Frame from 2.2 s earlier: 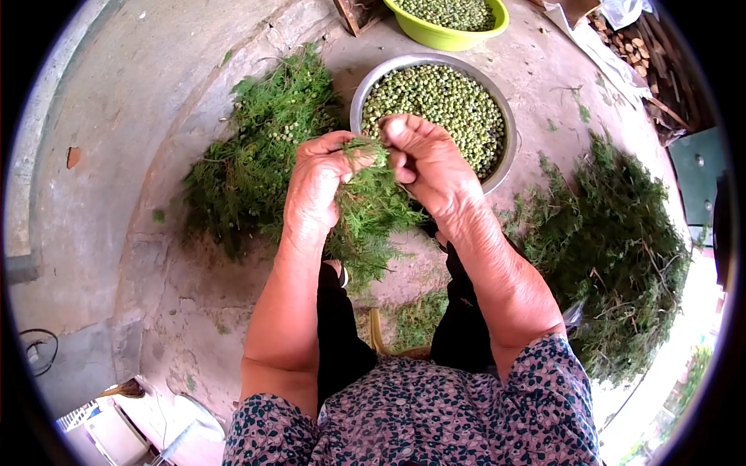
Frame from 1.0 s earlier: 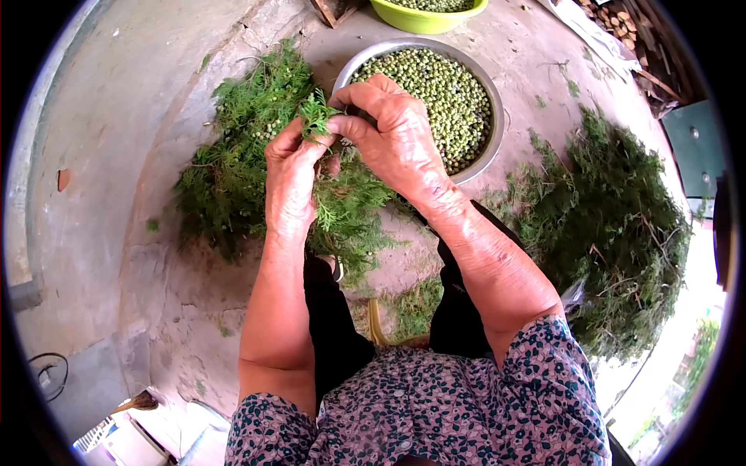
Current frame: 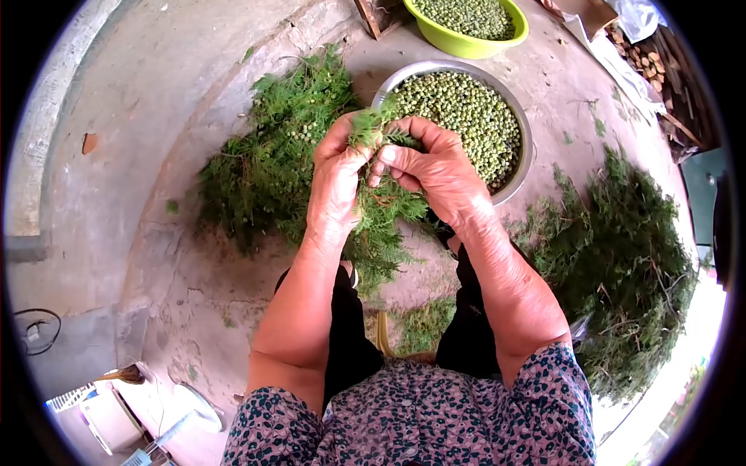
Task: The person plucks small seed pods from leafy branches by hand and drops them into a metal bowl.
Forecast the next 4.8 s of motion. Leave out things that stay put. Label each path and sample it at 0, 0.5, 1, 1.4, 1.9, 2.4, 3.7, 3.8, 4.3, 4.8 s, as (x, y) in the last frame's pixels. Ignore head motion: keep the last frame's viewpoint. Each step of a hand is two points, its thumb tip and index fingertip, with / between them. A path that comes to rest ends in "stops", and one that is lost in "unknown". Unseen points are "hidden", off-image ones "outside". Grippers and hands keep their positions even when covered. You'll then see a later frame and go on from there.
large leafy cypress branch: (379, 192) (340, 193) (347, 194) (394, 197) (413, 194) (416, 167) (396, 168) stops
left hand: (374, 131)/(377, 124) (312, 126)/(323, 119) (331, 132)/(329, 111) (395, 171)/(372, 134) (413, 160)/(418, 139) (421, 163)/(424, 158) (399, 153)/(398, 145) (395, 155)/(394, 147) (396, 147)/(392, 148) (385, 142)/(387, 139)
right hand: (386, 147)/(383, 140) (480, 101)/(487, 80) (374, 166)/(370, 162) (411, 135)/(409, 130) (434, 129)/(427, 120) (442, 125)/(435, 115) (436, 129)/(430, 124) (459, 114)/(454, 107) (405, 142)/(405, 140) (470, 113)/(465, 103)

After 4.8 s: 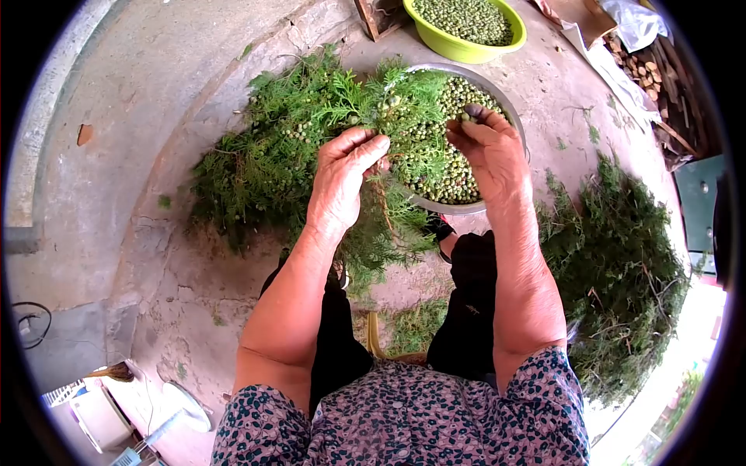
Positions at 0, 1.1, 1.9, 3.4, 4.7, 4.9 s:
large leafy cypress branch: (390, 165) (415, 179) (430, 213) (427, 169) (409, 171) (407, 171)
left hand: (385, 140)/(386, 138) (407, 140)/(404, 143) (435, 161)/(432, 157) (423, 131)/(425, 118) (406, 136)/(408, 126) (402, 133)/(404, 125)
right hand: (469, 115)/(464, 106) (505, 118)/(524, 99) (447, 158)/(456, 160) (545, 122)/(548, 108) (471, 119)/(469, 116) (466, 126)/(462, 124)

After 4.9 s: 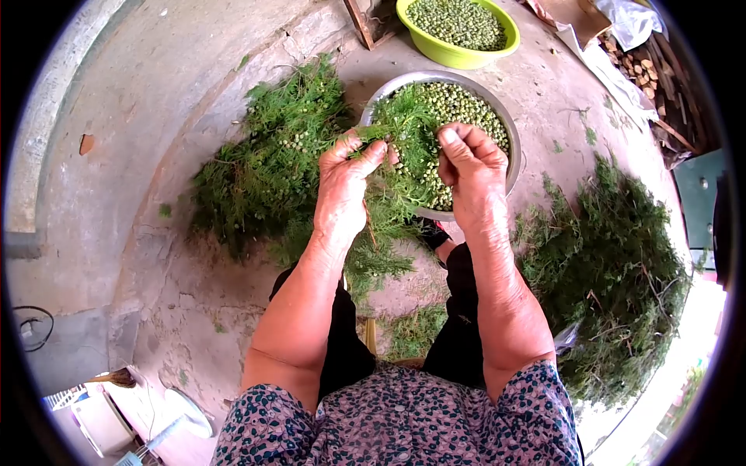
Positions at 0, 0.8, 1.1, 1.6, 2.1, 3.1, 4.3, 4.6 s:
large leafy cypress branch: (390, 181) (385, 178) (368, 175) (359, 167) (385, 175) (338, 149) (275, 154) (280, 150)
left hand: (385, 144)/(387, 136) (377, 144)/(378, 143) (347, 128)/(356, 128) (330, 115)/(351, 106) (334, 122)/(342, 105) (333, 156)/(334, 135) (236, 156)/(256, 137) (295, 215)/(293, 182)
right hand: (448, 134)/(444, 132) (453, 125)/(448, 120) (462, 129)/(466, 103) (361, 201)/(363, 167) (413, 134)/(402, 130) (380, 130)/(372, 109) (411, 153)/(416, 144) (429, 170)/(441, 167)

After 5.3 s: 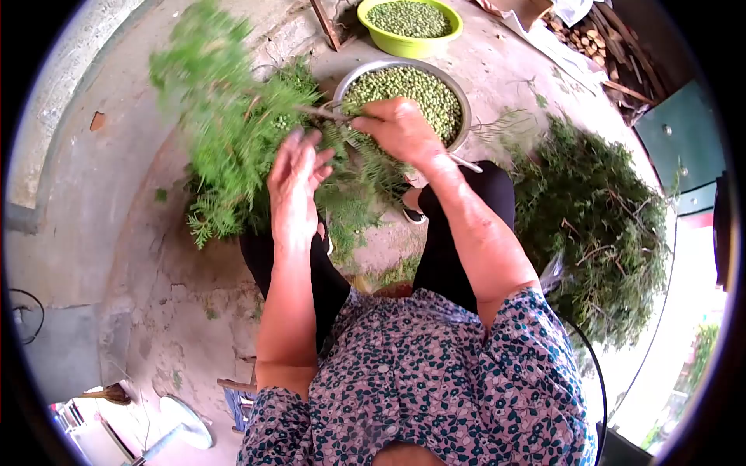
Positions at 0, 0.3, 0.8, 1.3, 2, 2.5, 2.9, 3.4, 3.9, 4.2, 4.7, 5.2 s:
large leafy cypress branch: (251, 122) (223, 156) (260, 139) (611, 90) hidden hidden hidden hidden hidden hidden hidden hidden
small green seed pod: hidden hidden hidden hidden hidden hidden hidden hidden hidden hidden (309, 234) (252, 154)
left hand: (303, 147)/(305, 132) (287, 150)/(285, 156) (267, 145)/(266, 154) (330, 144)/(333, 139) (297, 165)/(299, 159) (210, 198)/(214, 195) (204, 177)/(208, 180) (195, 183)/(198, 180) (190, 186)/(192, 173) (178, 193)/(182, 180) (182, 178)/(189, 169) (252, 166)/(251, 162)
right hand: (356, 126)/(366, 123) (330, 181)/(334, 170) (373, 230)/(384, 230) (621, 157)/(607, 166) (504, 157)/(500, 161) (404, 122)/(401, 121) (324, 149)/(323, 150) (356, 228)/(355, 228) (357, 237)/(356, 231) (329, 267)/(323, 266) (308, 227)/(306, 231) (254, 146)/(252, 154)

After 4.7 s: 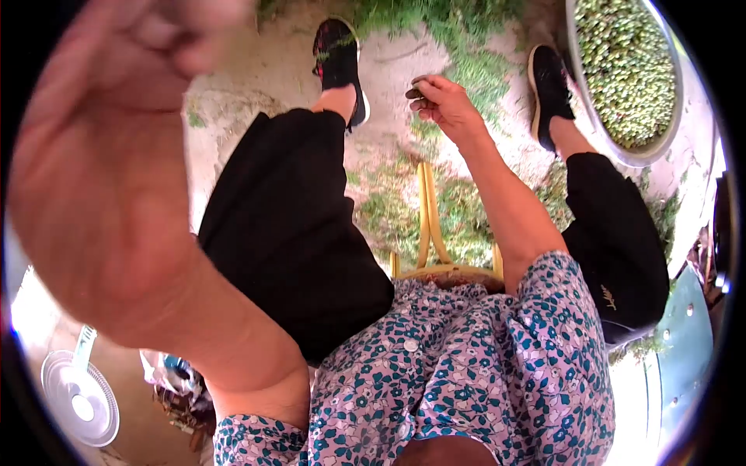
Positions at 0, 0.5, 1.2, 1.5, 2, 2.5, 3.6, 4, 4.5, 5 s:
small cypress sprig with seed pods: hidden outside outside outside outside outside outside hidden hidden (656, 55)
small green seed pod: (415, 92) outside outside hidden hidden hidden hidden hidden hidden hidden
right hand: (421, 83)/(413, 83) outside outside unknown

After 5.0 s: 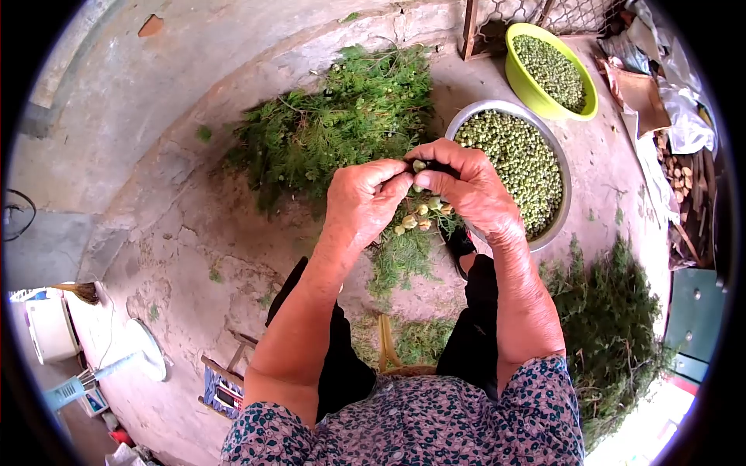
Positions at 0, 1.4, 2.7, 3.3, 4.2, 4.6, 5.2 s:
small cypress sprig with seed pods: (420, 213) (421, 224) (427, 209) (425, 217) (437, 202) (455, 184) (443, 172)
left hand: (407, 178)/(404, 171) (435, 161)/(428, 157) (401, 139)/(395, 141) (435, 174)/(432, 179) (423, 156)/(408, 171) (436, 178)/(436, 170) (427, 176)/(423, 177)
right hand: (421, 178)/(413, 162) (485, 132)/(477, 121) (441, 172)/(438, 159) (451, 155)/(443, 148) (439, 168)/(434, 160) (457, 154)/(449, 143) (502, 127)/(498, 122)

